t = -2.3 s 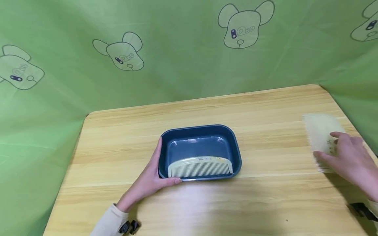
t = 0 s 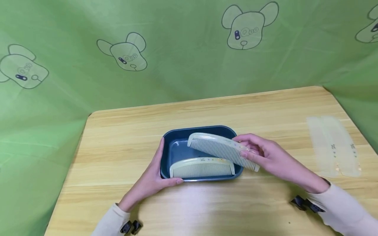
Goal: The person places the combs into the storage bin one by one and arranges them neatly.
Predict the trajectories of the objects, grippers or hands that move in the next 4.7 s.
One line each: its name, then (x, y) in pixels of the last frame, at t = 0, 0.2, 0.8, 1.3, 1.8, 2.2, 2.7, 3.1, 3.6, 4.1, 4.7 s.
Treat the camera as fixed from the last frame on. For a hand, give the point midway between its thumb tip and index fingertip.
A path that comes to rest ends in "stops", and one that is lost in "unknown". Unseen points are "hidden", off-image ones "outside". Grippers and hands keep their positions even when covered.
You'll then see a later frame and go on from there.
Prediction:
pale translucent comb: (223, 148) (214, 154) (205, 161) (202, 166) stops
right hand: (245, 147) (235, 150) (222, 152) (220, 157) (221, 159) (221, 158) (240, 147) (262, 145) (288, 141) (308, 143) (331, 143)

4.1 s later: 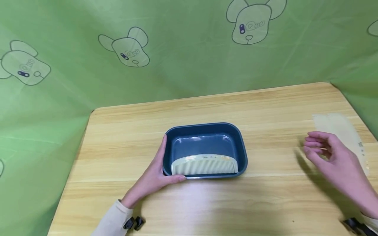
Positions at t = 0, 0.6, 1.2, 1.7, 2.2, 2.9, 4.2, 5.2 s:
pale translucent comb: (325, 128) (325, 128) (329, 143) (325, 140) (308, 137) (283, 130) (226, 149) (205, 163)
right hand: (314, 141) (338, 141) (341, 146) (337, 140) (325, 136) (304, 132) (250, 145) (229, 155)

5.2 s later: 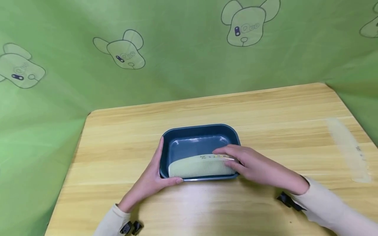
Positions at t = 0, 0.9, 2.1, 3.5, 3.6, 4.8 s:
right hand: (226, 156) (225, 159) (248, 150) (327, 140) (330, 141) unknown

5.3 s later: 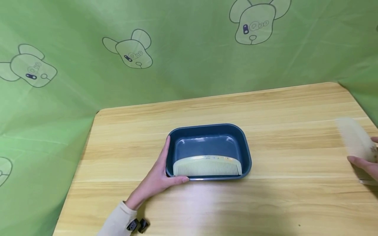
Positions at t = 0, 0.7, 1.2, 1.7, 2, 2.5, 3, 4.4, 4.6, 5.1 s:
pale translucent comb: hidden (355, 149) (342, 146) (333, 138) (321, 136) (295, 140) (276, 141) (226, 151) (220, 152) (212, 156)

